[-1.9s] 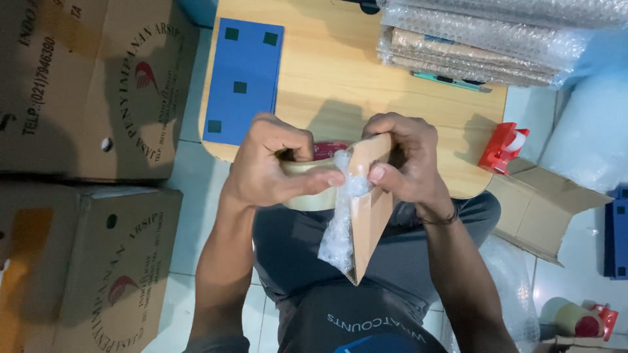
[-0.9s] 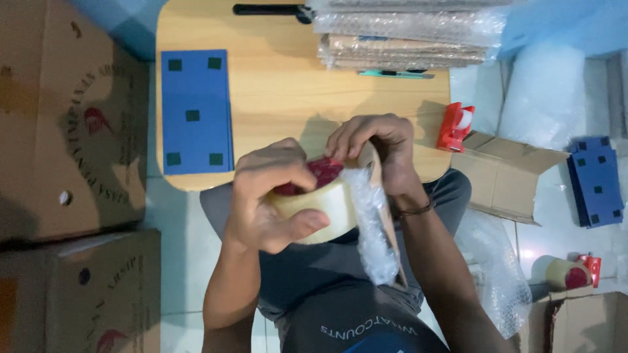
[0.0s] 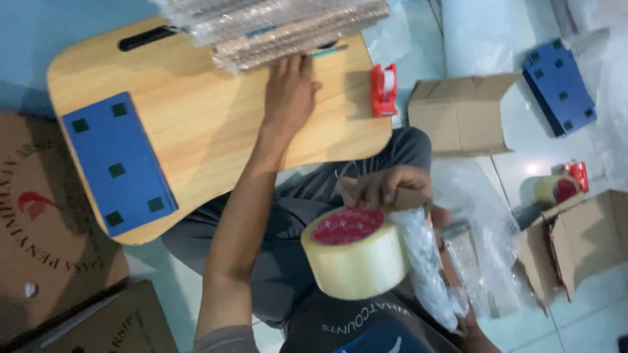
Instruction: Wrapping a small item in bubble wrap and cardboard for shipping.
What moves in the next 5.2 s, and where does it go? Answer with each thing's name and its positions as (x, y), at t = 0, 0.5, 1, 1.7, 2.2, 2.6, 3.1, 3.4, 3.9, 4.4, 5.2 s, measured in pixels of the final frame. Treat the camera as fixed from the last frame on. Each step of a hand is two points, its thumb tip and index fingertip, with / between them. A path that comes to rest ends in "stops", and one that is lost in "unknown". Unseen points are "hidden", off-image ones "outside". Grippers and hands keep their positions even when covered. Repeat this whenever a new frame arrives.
flat cardboard package with bubble wrap inside: (417, 245) (415, 244) (408, 251) (404, 258) (422, 239) (384, 206) (292, 186) (248, 176) (240, 167) (259, 154) (268, 164)
roll of clear packing tape with red core: (355, 250) (341, 241) (335, 254) (336, 266) (325, 226) stops
teal utility knife: (319, 53) (310, 87) (339, 248) (340, 242) (263, 196) (233, 157) (206, 151) hidden hidden hidden (173, 143)
left hand: (317, 83)/(306, 54) (299, 97)/(303, 87) (314, 259)/(338, 238) (328, 256)/(346, 236) (232, 197)/(250, 183) (216, 161)/(218, 155) (181, 153)/(191, 147) (207, 213)/(159, 161) (183, 166)/(177, 159) (171, 153)/(179, 169) (198, 168)/(163, 161)
right hand: (464, 299)/(432, 256) (405, 202)/(392, 198) (385, 216)/(382, 200) (389, 221)/(376, 206) (449, 196)/(395, 198) (381, 161)/(375, 160) (287, 133)/(298, 143) (232, 165)/(258, 136) (239, 124)/(241, 96) (323, 101)/(320, 106) (312, 147)/(346, 107)

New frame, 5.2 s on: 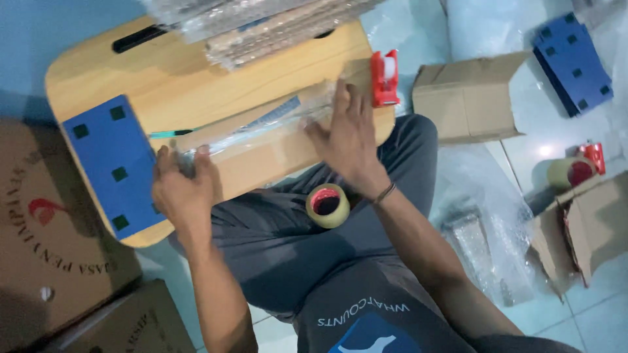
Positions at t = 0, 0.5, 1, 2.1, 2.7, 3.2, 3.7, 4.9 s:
sheet of bubble wrap: (481, 211) (481, 211) (482, 203) (465, 108) (152, 232) (46, 295) (219, 158) (195, 156)
left hand: (198, 153)/(164, 147) (392, 198)/(392, 192) (477, 179)/(451, 175) (415, 181)/(422, 125) (192, 166)/(203, 140) (157, 156)/(152, 130) (88, 58)/(67, 27) (225, 93)/(193, 58)
right hand: (310, 125)/(343, 81) (468, 160)/(499, 148) (493, 179)/(492, 175) (537, 183)/(529, 139) (318, 253)/(329, 176) (249, 334)/(235, 324) (284, 208)/(283, 211) (290, 232)/(282, 226)

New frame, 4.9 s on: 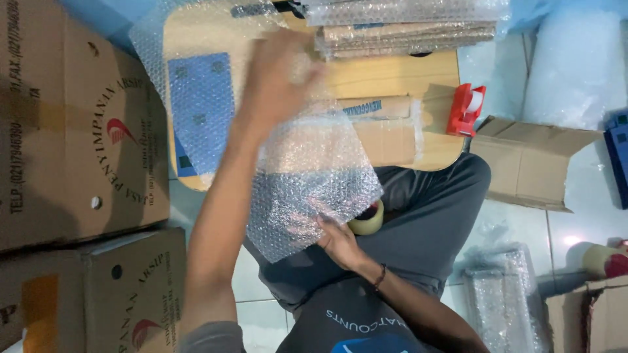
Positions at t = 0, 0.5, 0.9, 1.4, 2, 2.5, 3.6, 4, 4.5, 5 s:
flat cardboard package with bubble wrap inside: (339, 135) (334, 136) (407, 147) (160, 178) (291, 134) (309, 136) (267, 132) (267, 132) (262, 129) (284, 137)
sheet of bubble wrap: (260, 127) (251, 126) (249, 121) (318, 118) (254, 109) (261, 104) (258, 104) (245, 97) (234, 101) (240, 101)
left hand: (321, 76)/(305, 39) (378, 167)/(407, 97) (415, 191)/(477, 115) (344, 212)/(273, 89) (342, 149)/(331, 73) (364, 146)/(349, 76) (164, 67)/(164, 72) (116, 32)/(110, 38) (297, 155)/(261, 93) (310, 173)/(284, 111)
right hand: (322, 223)/(315, 215) (320, 211)/(317, 206) (322, 207)/(312, 202) (337, 196)/(322, 184) (345, 178)/(338, 171) (349, 180)/(347, 172) (328, 183)/(329, 170) (314, 169)/(318, 169) (321, 174)/(320, 173) (332, 175)/(327, 181)

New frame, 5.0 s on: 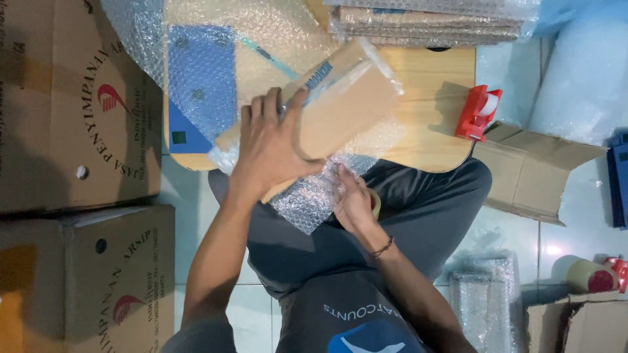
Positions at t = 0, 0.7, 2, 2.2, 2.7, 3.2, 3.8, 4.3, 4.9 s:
flat cardboard package with bubble wrap inside: (309, 120) (309, 125) (297, 130) (298, 131) (292, 126) (296, 129) (293, 126) (303, 147) (303, 155)
sheet of bubble wrap: (255, 74) (259, 79) (253, 81) (253, 82) (251, 78) (260, 79) (255, 73) (268, 84) (271, 87)
left hand: (322, 161)/(304, 91) (325, 163)/(308, 108) (281, 184)/(278, 183) (282, 182)/(276, 181) (284, 185)/(274, 182) (267, 178)/(254, 171) (308, 169)/(294, 141) (304, 182)/(303, 163) (285, 195)/(287, 178)
right hand: (341, 166)/(335, 171) (349, 182)/(350, 162) (346, 149)/(350, 144) (340, 143)/(346, 139) (347, 140)/(351, 138) (332, 126)/(336, 117) (328, 153)/(316, 97) (355, 169)/(332, 136) (353, 172)/(344, 166)

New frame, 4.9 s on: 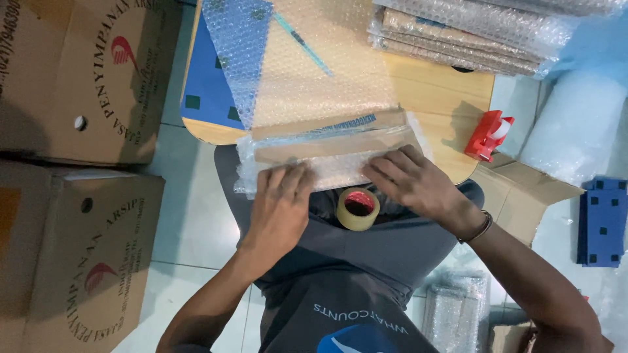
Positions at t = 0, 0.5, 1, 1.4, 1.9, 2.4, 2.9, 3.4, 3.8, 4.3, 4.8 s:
flat cardboard package with bubble wrap inside: (332, 150) (337, 155) (345, 134) (353, 117) (361, 118) stops
sheet of bubble wrap: (304, 76) (314, 80) (312, 63) (310, 50) (324, 47) stops
red tape dispenser: (489, 136) (489, 136) (489, 136) (489, 136) (489, 136) (489, 136) (488, 143) (471, 146) (468, 148) (475, 149) (474, 151)
left hand: (307, 187)/(315, 170) (287, 191)/(293, 169) (303, 170)/(309, 157) (322, 168)/(322, 142) (367, 184)/(366, 156) (430, 190)/(437, 172) (495, 140)/(531, 137) (483, 133)/(497, 139) (485, 130)/(495, 134) (486, 132)/(496, 135) (479, 135)/(495, 136)
right hand: (376, 175)/(368, 168) (379, 179)/(376, 172) (382, 165)/(383, 158) (398, 166)/(406, 149) (507, 151)/(506, 154) (501, 153)/(491, 156) (502, 157)/(484, 170) (507, 165)/(490, 171) (508, 174)/(495, 171) (508, 183)/(491, 177) (505, 177)/(492, 178)

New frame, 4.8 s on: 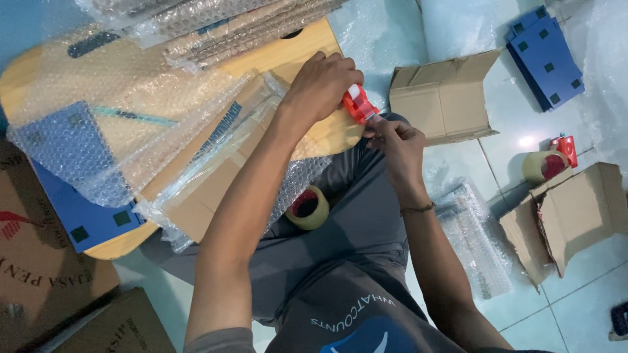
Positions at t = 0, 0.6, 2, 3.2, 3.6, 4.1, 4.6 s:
sheet of bubble wrap: (140, 118) (140, 118) (140, 118) (140, 118) (151, 134) stops
red tape dispenser: (356, 101) (354, 99) (339, 95) stops
left hand: (342, 91)/(355, 83) (335, 98)/(354, 81) (319, 98)/(354, 44) (254, 260)/(232, 249) (256, 238)/(239, 236) (208, 227)/(188, 218) (200, 210)/(155, 203)
right hand: (381, 118)/(373, 125) (379, 117)/(379, 130) (382, 170)/(383, 165) (281, 208)/(272, 205) (276, 189)/(271, 188) (251, 170)/(252, 165) (241, 162)/(236, 144)

